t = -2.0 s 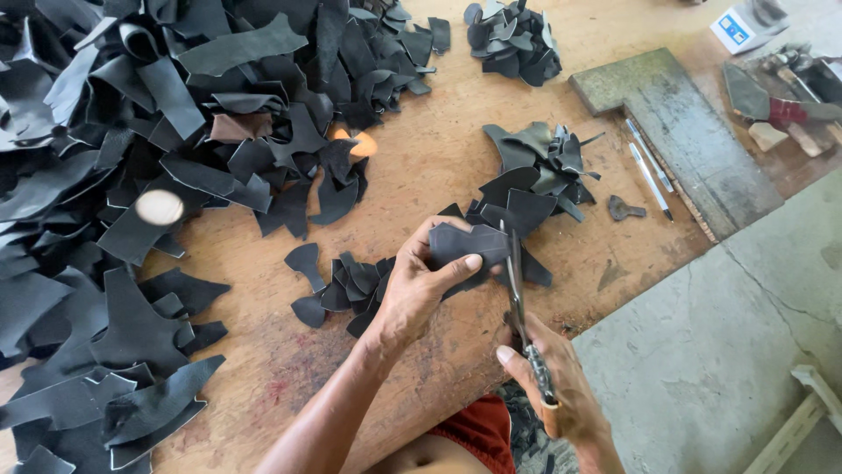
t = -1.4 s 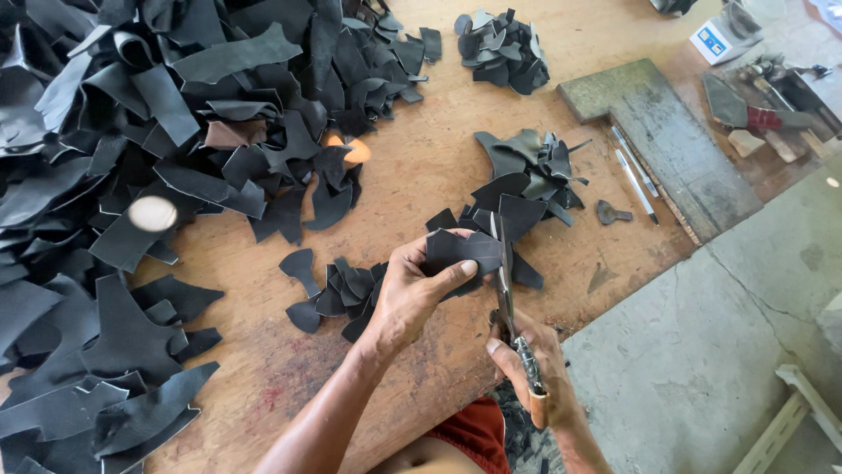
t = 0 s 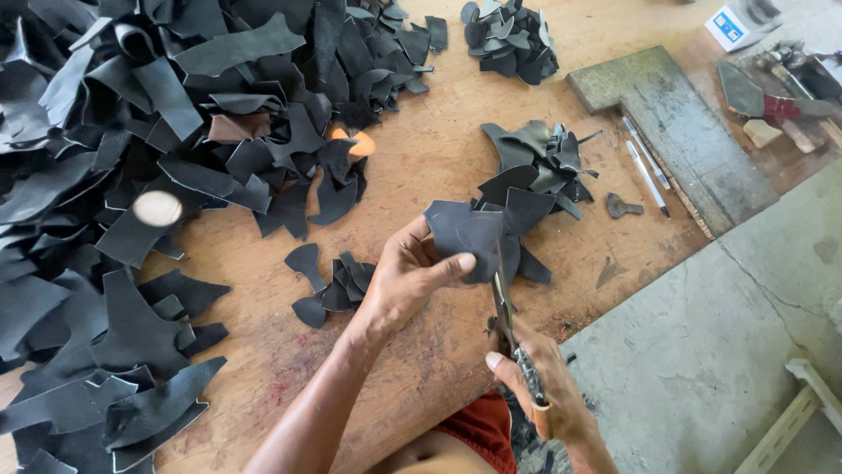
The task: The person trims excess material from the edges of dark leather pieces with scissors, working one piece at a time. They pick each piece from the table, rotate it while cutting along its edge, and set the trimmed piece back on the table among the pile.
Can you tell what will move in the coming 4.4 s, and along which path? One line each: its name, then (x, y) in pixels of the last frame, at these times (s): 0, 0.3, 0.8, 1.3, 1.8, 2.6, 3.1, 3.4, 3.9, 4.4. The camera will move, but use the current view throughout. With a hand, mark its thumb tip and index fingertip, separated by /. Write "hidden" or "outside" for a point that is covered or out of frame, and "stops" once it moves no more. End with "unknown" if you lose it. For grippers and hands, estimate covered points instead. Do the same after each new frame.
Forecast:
large metal scissors: (508, 329) (498, 319) (496, 311) (499, 311) (492, 309) (484, 306) (481, 305) (480, 305) (477, 317) (474, 317)
small dark leather piece: (467, 237) (455, 226) (455, 224) (454, 223) (450, 226) (441, 227) (437, 227) (434, 227) (425, 237) (428, 250)
left hand: (467, 256)/(467, 225) (465, 250)/(455, 211) (463, 246)/(454, 207) (465, 245)/(456, 208) (462, 246)/(452, 215) (451, 245)/(440, 210) (447, 246)/(436, 213) (445, 245)/(434, 214) (427, 238)/(430, 217) (436, 250)/(442, 237)
right hand: (490, 355)/(490, 346) (481, 345)/(483, 332) (477, 337)/(479, 336) (483, 337)/(483, 340) (480, 333)/(479, 338) (476, 331)/(475, 339) (474, 332)/(475, 342) (472, 329)/(474, 341) (467, 337)/(473, 346) (462, 347)/(465, 350)

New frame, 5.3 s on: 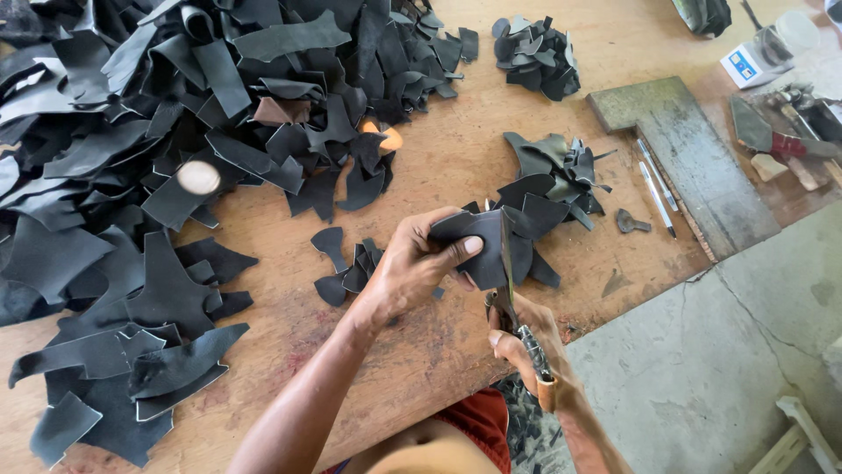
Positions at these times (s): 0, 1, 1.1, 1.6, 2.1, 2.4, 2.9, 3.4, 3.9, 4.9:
large metal scissors: (512, 307) (511, 302) (511, 302) (510, 302) (509, 298) (510, 302) (517, 308) (516, 312) (517, 300) (520, 291)
small dark leather piece: (475, 245) (478, 248) (478, 248) (480, 249) (483, 254) (480, 255) (476, 260) (480, 257) (486, 245) (493, 210)
left hand: (481, 242)/(489, 235) (481, 247)/(492, 239) (479, 247)/(491, 242) (480, 251)/(490, 251) (485, 243)/(494, 233) (482, 241)/(494, 233) (485, 249)/(494, 239) (481, 263)/(485, 246) (494, 261)/(496, 254) (493, 225)/(499, 238)
right hand: (494, 335)/(499, 335) (493, 332)/(493, 326) (492, 330)/(493, 328) (488, 328)/(489, 335) (483, 320)/(481, 322) (488, 322)/(489, 328) (500, 331)/(501, 341) (501, 333)/(503, 346) (494, 321)/(491, 320) (495, 319)/(496, 316)

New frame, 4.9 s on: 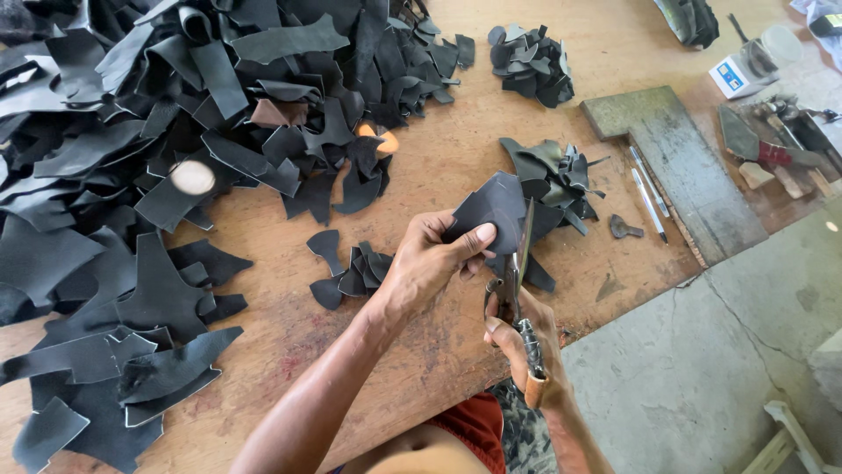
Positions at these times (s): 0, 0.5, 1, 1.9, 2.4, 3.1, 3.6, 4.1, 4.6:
small dark leather piece: (491, 215) (495, 213) (497, 224) (496, 230) (492, 243) (506, 221) (504, 217) stops
left hand: (491, 229)/(496, 242) (496, 229)/(499, 238) (493, 236)/(496, 238) (495, 233)/(499, 238) (494, 242)/(504, 233) (495, 234)/(504, 232) (499, 236)/(506, 232) (494, 227)/(505, 221) (494, 222)/(506, 225)
right hand: (492, 323)/(492, 320) (498, 324)/(500, 328) (502, 331)/(501, 339) (501, 322)/(498, 328) (505, 328)/(505, 338) (486, 319)/(487, 309) (488, 310)/(490, 304) (486, 303)/(490, 295) (493, 309)/(494, 311)

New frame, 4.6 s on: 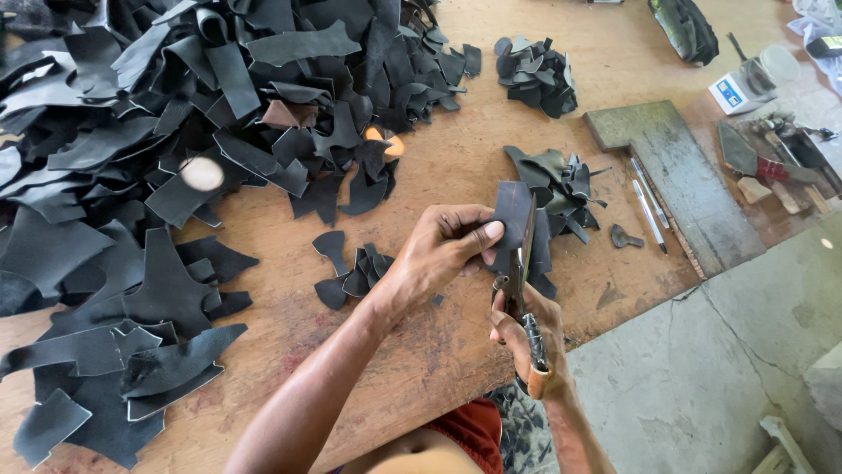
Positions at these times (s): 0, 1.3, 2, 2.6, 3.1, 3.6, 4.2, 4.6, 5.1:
large metal scissors: (518, 290) (521, 291) (526, 296) (528, 292) (530, 294) (521, 298) (517, 306) (514, 309) (507, 333)
small dark leather piece: (510, 219) (518, 224) (514, 236) (520, 245) (520, 246) (512, 248) (506, 261) (509, 277) (510, 292)
left hand: (500, 226)/(511, 230) (506, 231)/(514, 226) (508, 237)/(514, 235) (513, 241)/(510, 237) (512, 241)/(507, 240) (504, 245)/(501, 245) (501, 253)/(500, 256) (506, 256)/(509, 263) (511, 269)/(511, 281)
right hand: (496, 313)/(497, 315) (499, 312)/(496, 307) (514, 325)/(513, 328) (510, 319)/(507, 317) (512, 326)/(511, 323) (503, 324)/(501, 326) (497, 332)/(492, 331) (492, 332)/(488, 329) (493, 349)/(487, 355)

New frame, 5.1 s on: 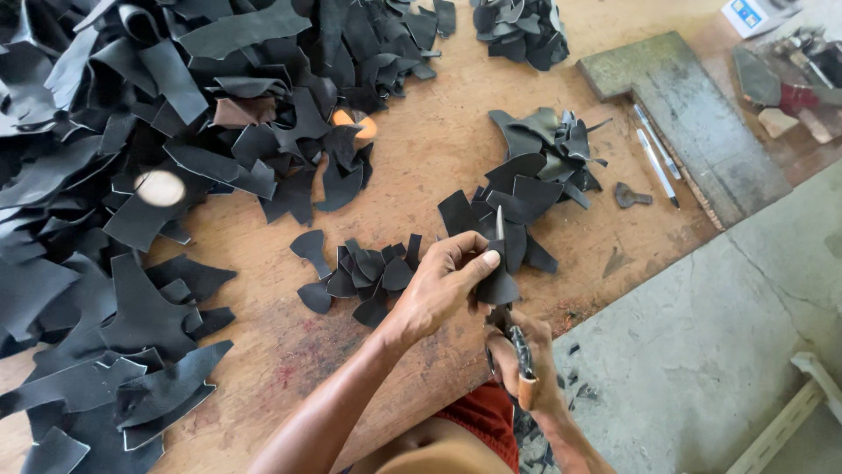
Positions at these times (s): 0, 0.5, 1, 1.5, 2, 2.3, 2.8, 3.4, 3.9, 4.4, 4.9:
large metal scissors: (507, 313) (557, 298) (552, 315) (508, 321) (528, 352) (511, 343) (557, 331) (541, 320) (531, 324) (539, 323) (626, 326)
small dark leather piece: (496, 279) (440, 265) (389, 252) (389, 252) (389, 252) (389, 252) (389, 252) (364, 225) (368, 240) (371, 253) (369, 260)
curved dark leather offcut: hidden (483, 278) (482, 256) (480, 231) (518, 306) (483, 280) (385, 175) stops
bunch of paddle-shaped leather pieces: (360, 274) (360, 274) (360, 274) (360, 274) (360, 274) (360, 274) (360, 274) (351, 270) (354, 271) (376, 295) (343, 288)
left hand: (498, 253)/(501, 264) (402, 252)/(409, 233) (479, 258)/(479, 258) (478, 242)/(483, 243) (518, 308)/(523, 314) (483, 283)/(486, 277) (508, 333)/(515, 295) (452, 228)/(423, 186) (397, 253)/(361, 216) (382, 261)/(344, 226) (552, 349)/(579, 312)
right hand: (493, 332)/(488, 338) (534, 316)/(534, 327) (526, 340)/(529, 348) (495, 345)/(485, 341) (503, 375)/(495, 381) (492, 365)/(487, 366) (529, 356)/(528, 359) (515, 339)/(518, 349) (507, 345)/(509, 350) (515, 344)/(517, 352) (582, 348)/(579, 347)

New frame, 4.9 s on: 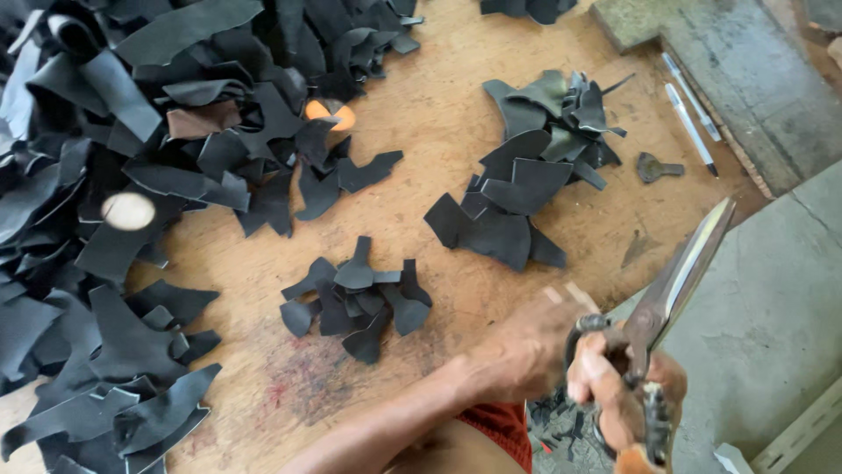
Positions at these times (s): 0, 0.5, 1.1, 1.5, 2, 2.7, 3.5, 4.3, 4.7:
large metal scissors: (645, 332) (558, 346) (527, 338) (528, 327) (525, 323) (512, 326) (522, 320) (504, 298) (500, 296)
wide flared dark leather piece: (480, 233) (484, 233) (509, 225) (503, 224) (499, 224) (486, 220) (415, 290) (406, 290) (402, 286)
left hand: (562, 351)/(593, 310) (458, 234)/(443, 199) (459, 231)/(450, 221) (463, 246)/(457, 226) (464, 244)/(472, 224) (445, 225)/(447, 221) (439, 252)/(456, 241) (451, 250)/(458, 255) (449, 241)/(463, 246)
right hand: (593, 356)/(591, 354) (527, 369)/(531, 373) (510, 361)/(515, 370) (505, 345)/(511, 358) (502, 342)/(511, 357) (489, 350)/(497, 362) (503, 355)/(516, 352) (482, 329)/(490, 316) (478, 332)/(485, 317)

